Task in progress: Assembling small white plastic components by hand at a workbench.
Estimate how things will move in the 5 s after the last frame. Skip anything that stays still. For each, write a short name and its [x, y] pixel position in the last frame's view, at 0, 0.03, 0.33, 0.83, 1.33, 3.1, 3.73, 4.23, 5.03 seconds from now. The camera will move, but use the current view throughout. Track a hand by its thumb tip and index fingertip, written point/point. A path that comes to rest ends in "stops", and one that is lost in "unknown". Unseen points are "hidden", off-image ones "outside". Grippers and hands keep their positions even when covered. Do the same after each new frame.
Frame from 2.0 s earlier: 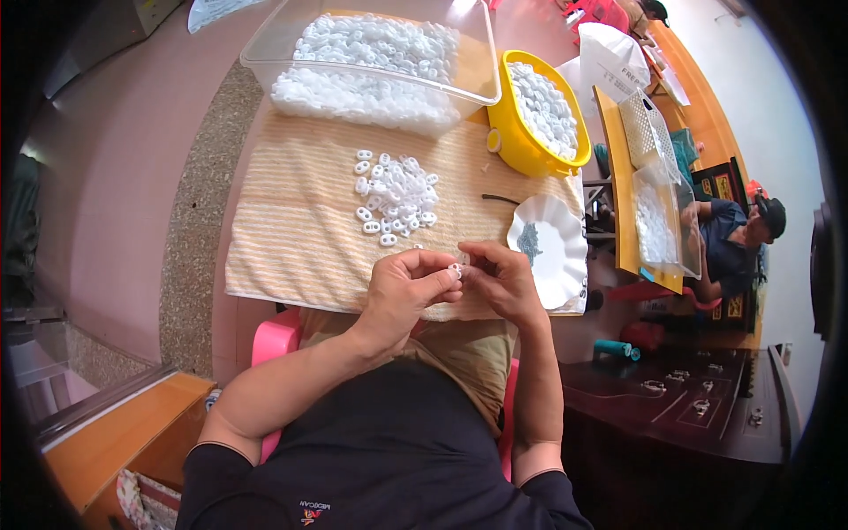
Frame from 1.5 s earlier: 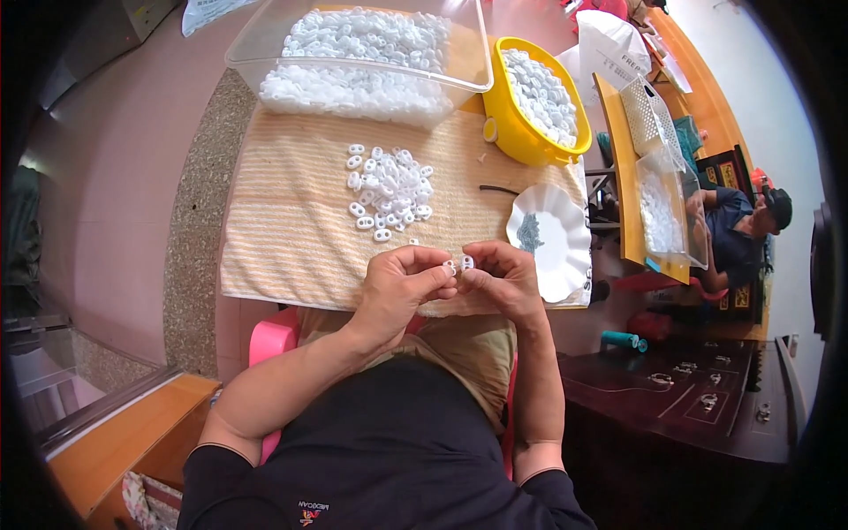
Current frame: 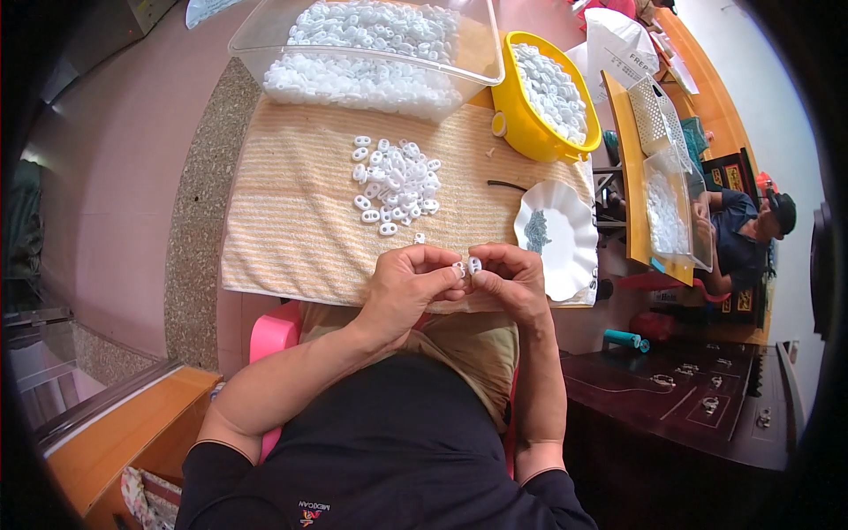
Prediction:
small white plastic plunger insert: [420, 238] [420, 238] [420, 238] [420, 238] [420, 238] [420, 238] [420, 238] [418, 233] [463, 260]
left hand: [458, 268]/[460, 261] [458, 268]/[460, 261] [459, 270]/[462, 263] [458, 271]/[461, 265] [458, 269]/[459, 266] [462, 265]/[459, 272] [481, 286]/[473, 291] [498, 323]/[484, 322] [451, 256]/[454, 259]

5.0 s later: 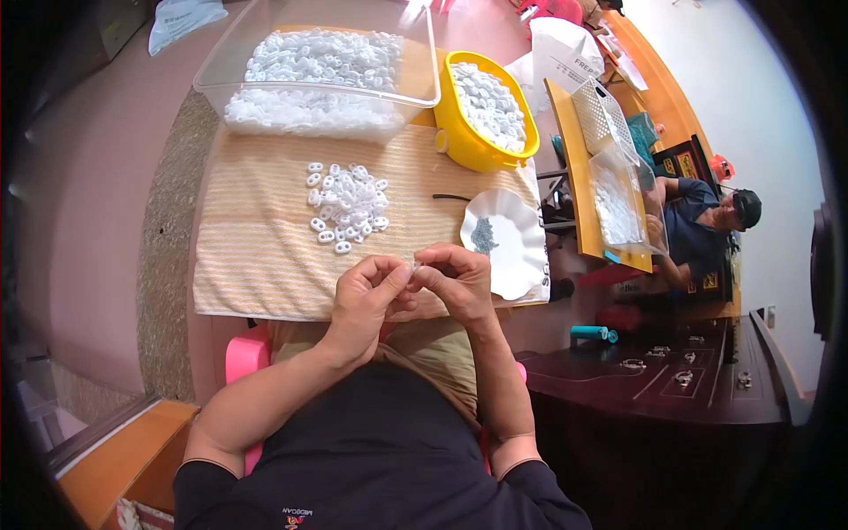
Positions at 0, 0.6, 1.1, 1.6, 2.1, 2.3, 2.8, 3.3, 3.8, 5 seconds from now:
small white plastic plunger insert: [413, 269] [410, 277] [411, 280] [413, 281] [416, 282] [417, 281] [422, 284] [425, 287] [422, 282] [418, 283]
tiny metal spring: hidden hidden hidden hidden hidden [493, 252] [493, 257] [438, 279] [427, 277] [423, 281]
left hand: [402, 267]/[405, 269] [402, 268]/[410, 274] [404, 269]/[406, 269] [408, 272]/[409, 272] [409, 275]/[411, 274] [411, 275]/[413, 275] [417, 284]/[421, 278] [421, 286]/[422, 282] [416, 280]/[413, 282] [417, 280]/[408, 281]
right hand: [419, 271]/[417, 258] [419, 284]/[417, 272] [505, 255]/[505, 234] [503, 246]/[498, 233] [504, 256]/[502, 250] [502, 260]/[500, 252] [501, 262]/[497, 256] [445, 276]/[455, 270] [434, 278]/[440, 271] [429, 282]/[430, 272]

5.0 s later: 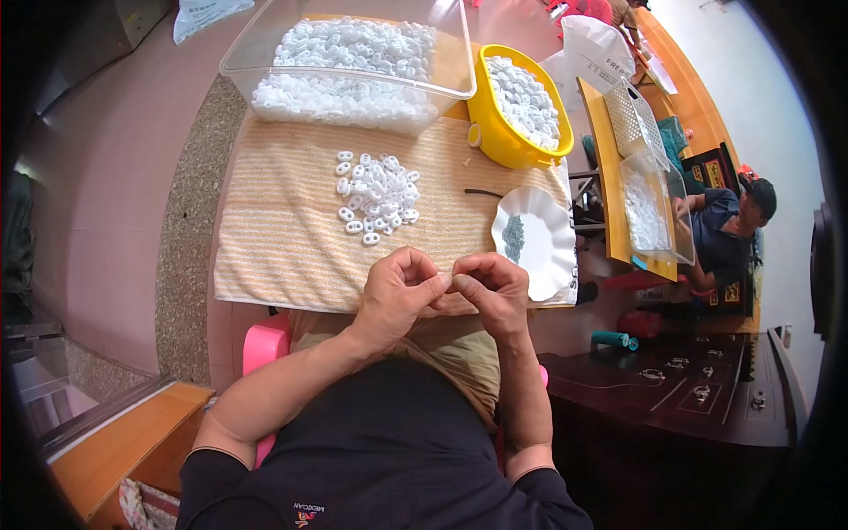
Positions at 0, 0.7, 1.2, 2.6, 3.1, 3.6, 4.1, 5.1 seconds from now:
small white plastic plunger insert: [448, 280] [443, 278] [446, 277] [438, 272] [440, 270] [431, 261] [436, 273] [443, 271]
left hand: [446, 276]/[437, 277] [446, 281]/[434, 277] [442, 283]/[437, 280] [439, 276]/[430, 275] [435, 270]/[428, 269] [431, 266]/[424, 265] [440, 273]/[432, 272] [440, 271]/[446, 262]
right hand: [458, 279]/[460, 268] [458, 280]/[465, 270] [459, 275]/[464, 268] [452, 279]/[463, 276] [456, 269]/[462, 265] [464, 243]/[463, 238] [453, 275]/[448, 265] [460, 267]/[453, 264]

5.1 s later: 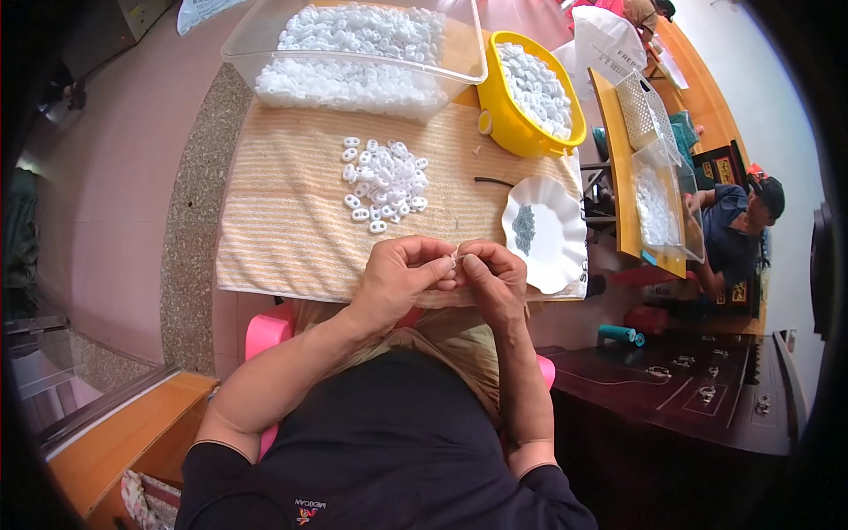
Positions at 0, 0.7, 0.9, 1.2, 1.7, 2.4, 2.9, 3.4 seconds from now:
right hand: [469, 258]/[462, 254] [462, 263]/[458, 261] [462, 265]/[458, 263] [460, 266]/[456, 265] [461, 266]/[458, 271] [461, 262]/[457, 270] [462, 269]/[459, 260] [464, 266]/[459, 260]

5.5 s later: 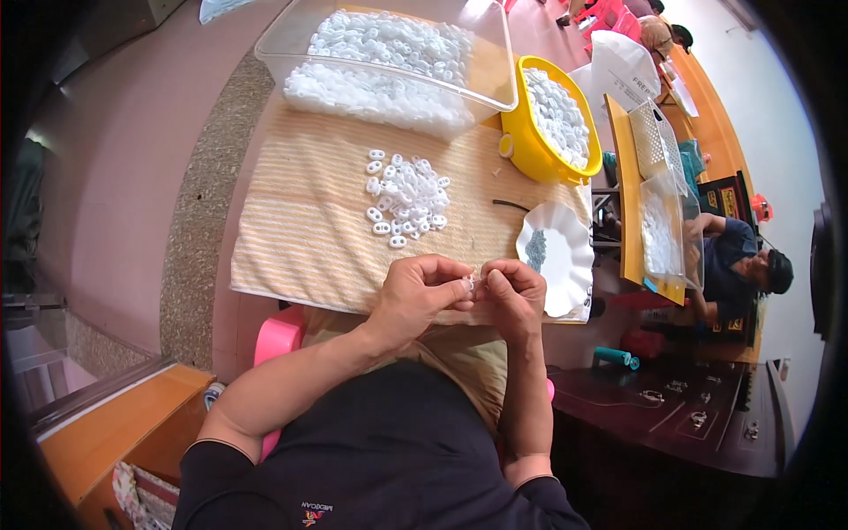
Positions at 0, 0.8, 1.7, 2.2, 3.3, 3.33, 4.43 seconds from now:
small white plastic plunger insert: [469, 282] [479, 288] [498, 311] [496, 309] [462, 275] [462, 275] [456, 272]
white oval cord-lock housing: [398, 241] [398, 241] [398, 245] hidden [470, 276] [471, 277] [474, 270]
tiny metal spring: [477, 280] [486, 285] [506, 309] [502, 306] hidden hidden hidden
left hand: [467, 284]/[470, 276] [478, 290]/[482, 281] [492, 315]/[497, 307] [491, 314]/[495, 305] [460, 275]/[464, 268] stops
right hand: [490, 272]/[485, 268] [446, 230]/[446, 219] [412, 266]/[415, 252] [428, 275]/[426, 243] [470, 285]/[468, 264] [470, 285]/[468, 264] [473, 278]/[471, 259]

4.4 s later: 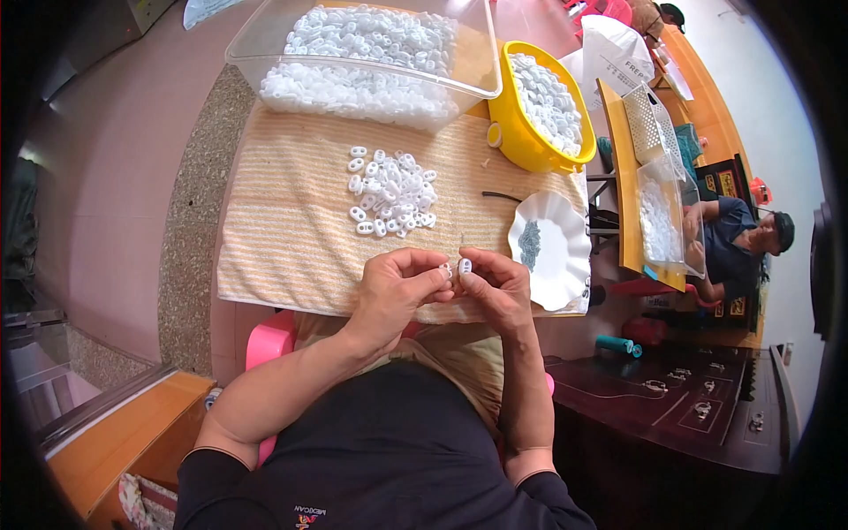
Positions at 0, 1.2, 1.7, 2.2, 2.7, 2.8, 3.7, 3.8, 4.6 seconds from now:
small white plastic plunger insert: [445, 270] [447, 276] [449, 276] [451, 277] [456, 280] [455, 280] [458, 285] stops
white oval cord-lock housing: [465, 266] [464, 269] [460, 271] [461, 276] [462, 277] [462, 277] [463, 290] stops
left hand: [445, 270]/[448, 264] [448, 275]/[451, 267] [449, 276]/[452, 268] [451, 277]/[453, 269] [453, 280]/[455, 275] stops
right hand: [464, 275]/[462, 255] [466, 277]/[462, 255] [464, 282]/[460, 257] [463, 286]/[459, 260] [463, 285]/[460, 263] [464, 286]/[460, 263] [462, 297]/[460, 275] stops

